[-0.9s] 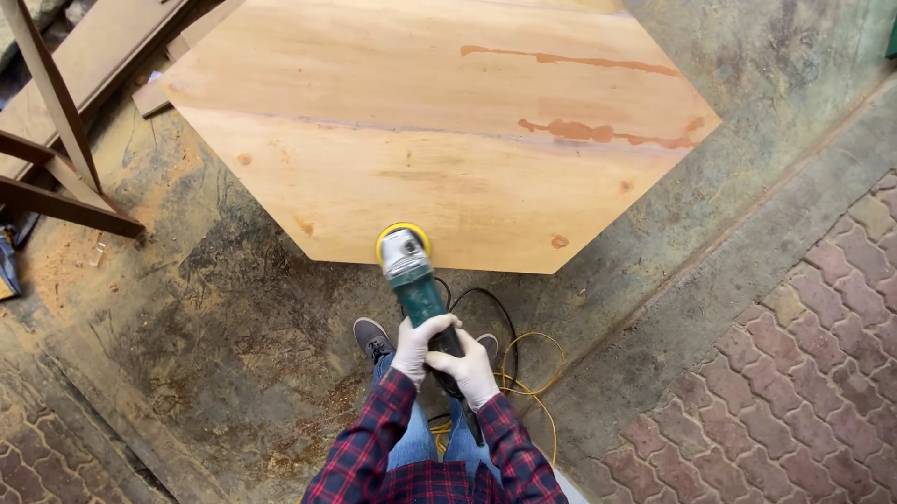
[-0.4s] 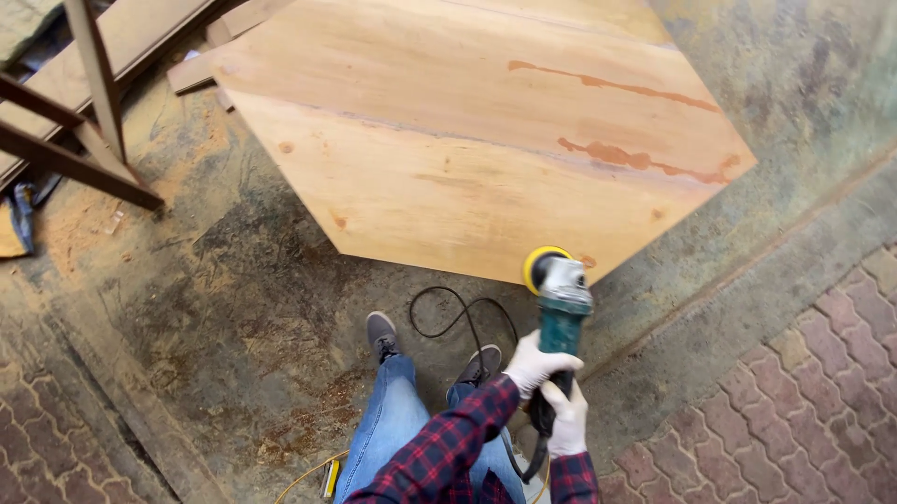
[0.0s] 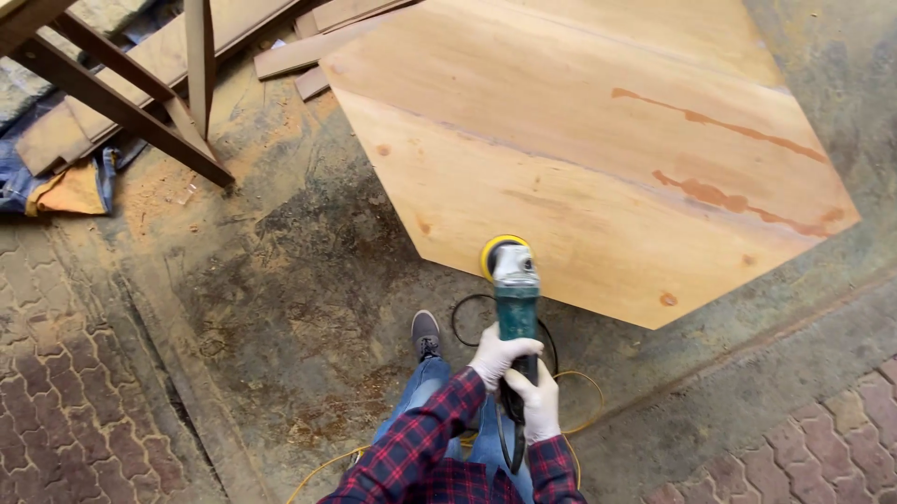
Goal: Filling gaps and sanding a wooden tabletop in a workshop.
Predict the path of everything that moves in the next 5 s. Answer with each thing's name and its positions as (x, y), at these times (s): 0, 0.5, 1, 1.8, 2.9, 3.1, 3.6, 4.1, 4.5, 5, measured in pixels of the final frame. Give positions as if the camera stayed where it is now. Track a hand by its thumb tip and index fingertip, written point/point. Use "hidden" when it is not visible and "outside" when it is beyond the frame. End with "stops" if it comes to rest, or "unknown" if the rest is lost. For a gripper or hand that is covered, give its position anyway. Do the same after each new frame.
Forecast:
teal electric sander with yellow disc: (516, 309) (449, 287) (671, 349) (624, 319) (669, 321) (687, 349) (599, 328) (663, 347) (679, 358) (599, 329)
left hand: (537, 346)/(529, 335) (474, 323)/(476, 322) (688, 387)/(673, 369) (653, 362)/(631, 341) (699, 369)/(677, 346) (710, 391)/(687, 363) (629, 364)/(611, 349) (697, 394)/(673, 368) (700, 402)/(676, 372) (636, 365)/(618, 344)
right hand: (512, 372)/(514, 359) (450, 353)/(458, 334) (633, 400)/(632, 383) (611, 383)/(610, 365) (648, 382)/(645, 367) (657, 400)/(649, 387) (600, 393)/(598, 372) (643, 407)/(636, 397) (649, 415)/(644, 400) (601, 390)/(598, 372)

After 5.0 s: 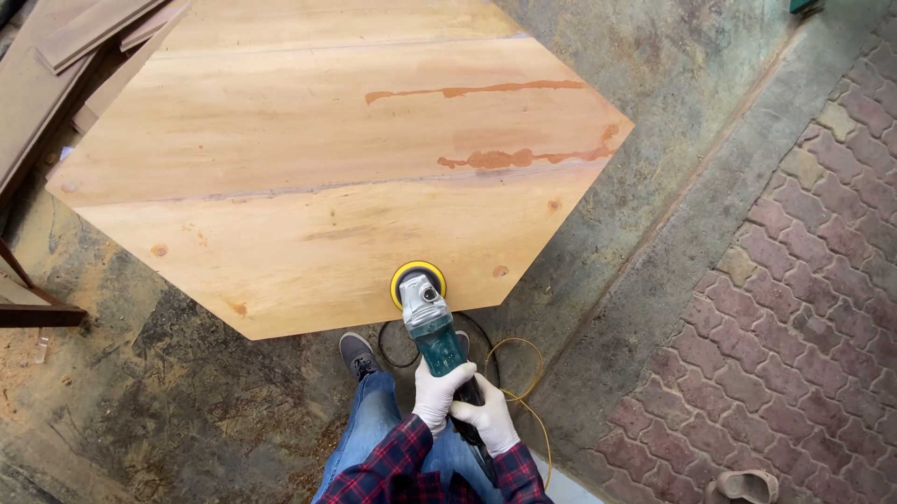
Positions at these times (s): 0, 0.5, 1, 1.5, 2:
teal electric sander with yellow disc: (437, 342) (557, 281) (430, 263) (578, 248) (410, 251)
left hand: (475, 364)/(460, 347) (579, 316)/(558, 300) (468, 282)/(455, 277) (598, 284)/(577, 266) (439, 274)/(428, 268)
right hand: (455, 401)/(456, 380) (532, 344)/(529, 331) (458, 320)/(456, 304) (540, 302)/(536, 294) (423, 310)/(423, 296)

